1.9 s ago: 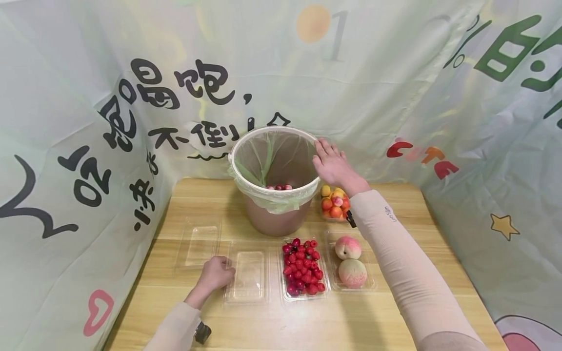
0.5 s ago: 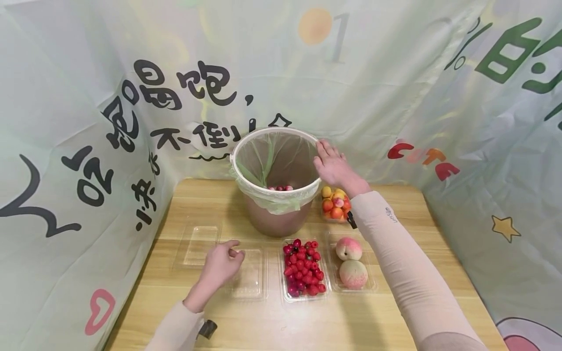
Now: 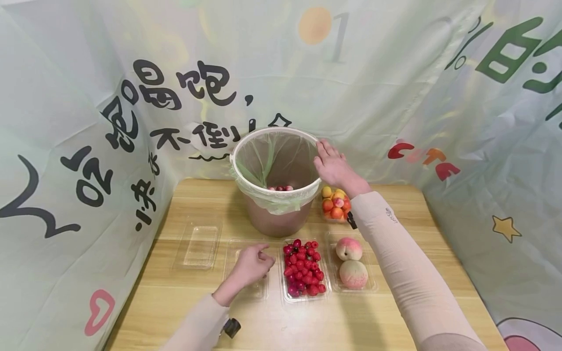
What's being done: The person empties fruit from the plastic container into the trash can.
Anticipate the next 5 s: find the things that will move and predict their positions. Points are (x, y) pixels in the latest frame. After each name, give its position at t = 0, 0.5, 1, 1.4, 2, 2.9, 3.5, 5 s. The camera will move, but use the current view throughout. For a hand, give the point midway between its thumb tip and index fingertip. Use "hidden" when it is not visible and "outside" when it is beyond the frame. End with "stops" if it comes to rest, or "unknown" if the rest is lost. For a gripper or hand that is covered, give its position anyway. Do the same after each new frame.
clear plastic container of red berries: (304, 269) (304, 269) (304, 269) (304, 269) (307, 268) (305, 269) (305, 272) (291, 244)
left hand: (275, 253) (283, 258) (285, 258) (285, 259) (289, 259) (290, 262) (290, 262) (272, 231)

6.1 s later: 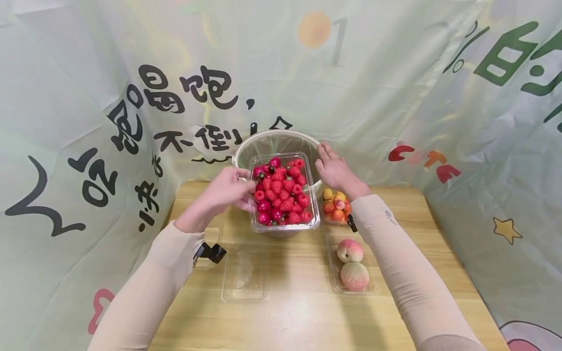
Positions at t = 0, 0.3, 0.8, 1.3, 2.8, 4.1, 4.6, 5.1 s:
clear plastic container of red berries: (283, 192) (282, 175) (280, 159) (276, 149) (266, 137) (267, 133) stops
left hand: (263, 186) (262, 172) (261, 158) (258, 146) (247, 128) (249, 123) (251, 119) (251, 119)

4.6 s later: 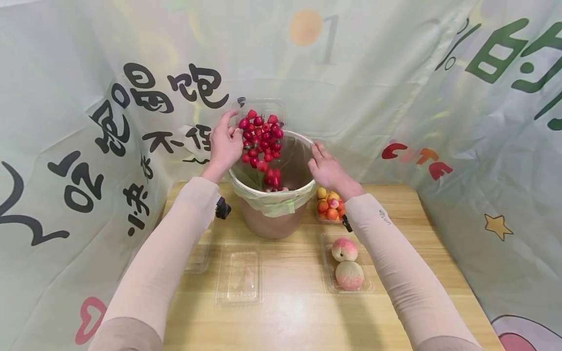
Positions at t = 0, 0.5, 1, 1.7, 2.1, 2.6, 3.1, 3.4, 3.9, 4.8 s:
clear plastic container of red berries: (261, 130) (260, 129) (259, 126) (260, 125) (261, 123) (264, 120) (263, 121) (266, 124) (271, 138) (282, 162)
left hand: (242, 118) (242, 118) (242, 116) (241, 112) (241, 110) (241, 108) (242, 109) (245, 114) (249, 125) (259, 148)

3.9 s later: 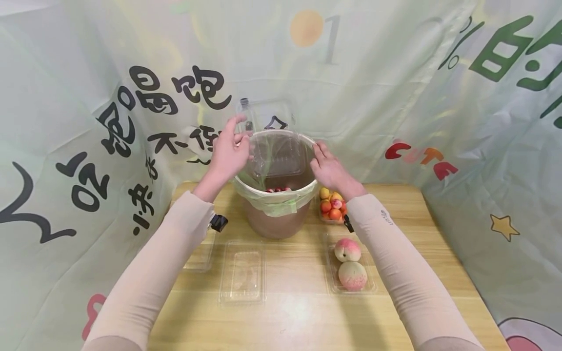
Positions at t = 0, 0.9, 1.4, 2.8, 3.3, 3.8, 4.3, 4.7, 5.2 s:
clear plastic container of red berries: (273, 138) (283, 162) (286, 183) (291, 238) (291, 251) (295, 266) (298, 271) stops
left hand: (251, 125) (261, 148) (267, 166) (273, 223) (275, 240) (280, 255) (283, 256) stops

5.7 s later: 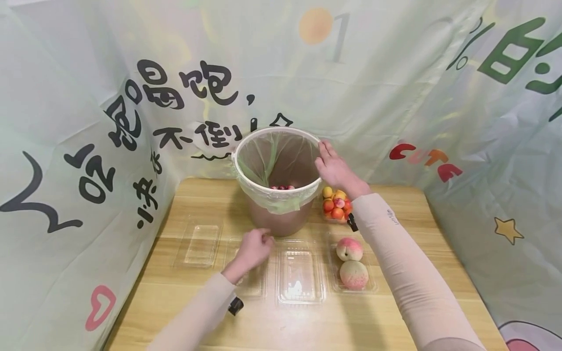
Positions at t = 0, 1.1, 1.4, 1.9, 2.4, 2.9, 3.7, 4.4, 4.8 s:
clear plastic container of yellow and orange fruit: (337, 207) (337, 207) (337, 207) (337, 207) (337, 207) (337, 206) (335, 205) (344, 194) (350, 181)
left hand: (275, 235) (234, 142) (246, 141) stops
right hand: (323, 148) (342, 155) (350, 167) (360, 185) (362, 196) (361, 202) (359, 204) (368, 191) (374, 179)

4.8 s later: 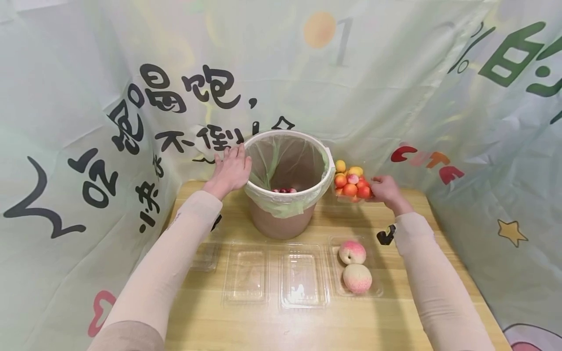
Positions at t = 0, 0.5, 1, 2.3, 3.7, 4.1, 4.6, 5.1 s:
clear plastic container of yellow and orange fruit: (353, 184) (363, 166) (359, 150) (307, 137) (297, 127) stops
right hand: (376, 182) (385, 164) (384, 144) (333, 133) (325, 132) stops

